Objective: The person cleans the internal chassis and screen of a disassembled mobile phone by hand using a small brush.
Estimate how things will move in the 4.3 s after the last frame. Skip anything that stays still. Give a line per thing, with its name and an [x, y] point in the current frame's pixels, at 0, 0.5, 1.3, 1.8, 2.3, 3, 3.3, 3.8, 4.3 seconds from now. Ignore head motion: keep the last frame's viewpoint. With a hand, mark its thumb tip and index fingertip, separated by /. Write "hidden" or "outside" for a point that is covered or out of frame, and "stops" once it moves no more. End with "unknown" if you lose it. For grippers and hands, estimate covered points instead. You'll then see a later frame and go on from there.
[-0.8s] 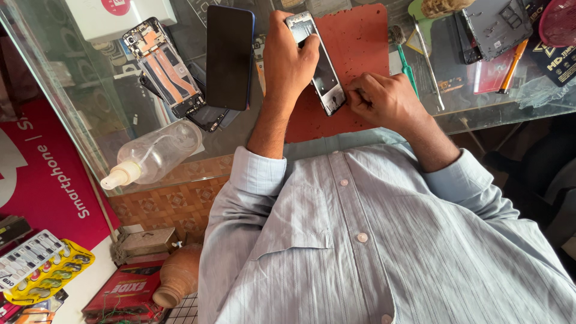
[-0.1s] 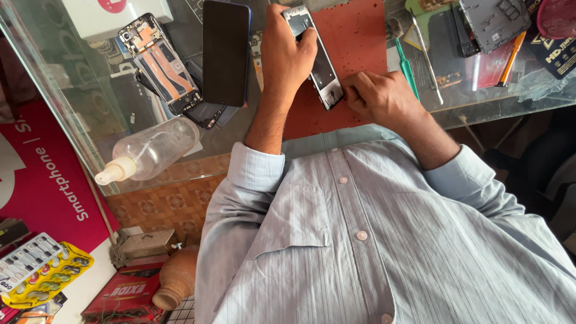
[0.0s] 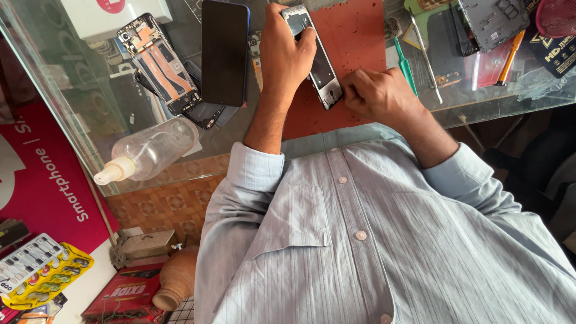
silver phone chassis: [313, 58] [314, 59] [314, 58] [312, 60] [312, 62] [319, 78] [318, 76] [313, 74] [302, 67]
small green brush: [404, 65] [404, 65] [404, 65] [404, 65] [404, 65] [329, 49] [364, 106] [369, 125] [368, 108]
left hand: [304, 30]/[293, 11] [308, 30]/[293, 14] [307, 27]/[293, 15] [307, 29]/[293, 16] [311, 33]/[297, 21] [315, 45]/[303, 35] [315, 44]/[302, 33] [309, 43]/[298, 31] [294, 46]/[276, 35]
right hand: [346, 86]/[352, 85] [345, 80]/[353, 78] [350, 93]/[355, 89] [345, 82]/[349, 80] [398, 80]/[417, 61] [339, 65]/[322, 34] [381, 124]/[358, 92] [388, 146]/[362, 115] [378, 130]/[362, 98]

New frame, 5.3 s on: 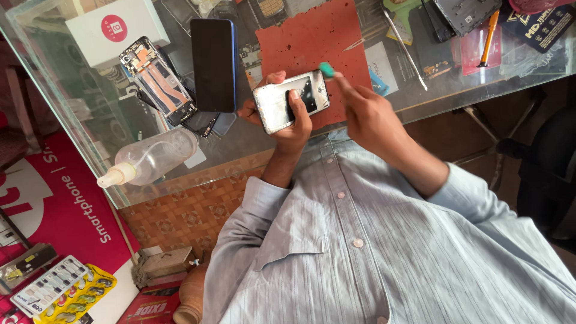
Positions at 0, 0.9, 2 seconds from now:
small green brush: [340, 85] [329, 81] [360, 117]
right hand: [351, 108]/[341, 74] [339, 104]/[328, 70] [372, 140]/[354, 109]

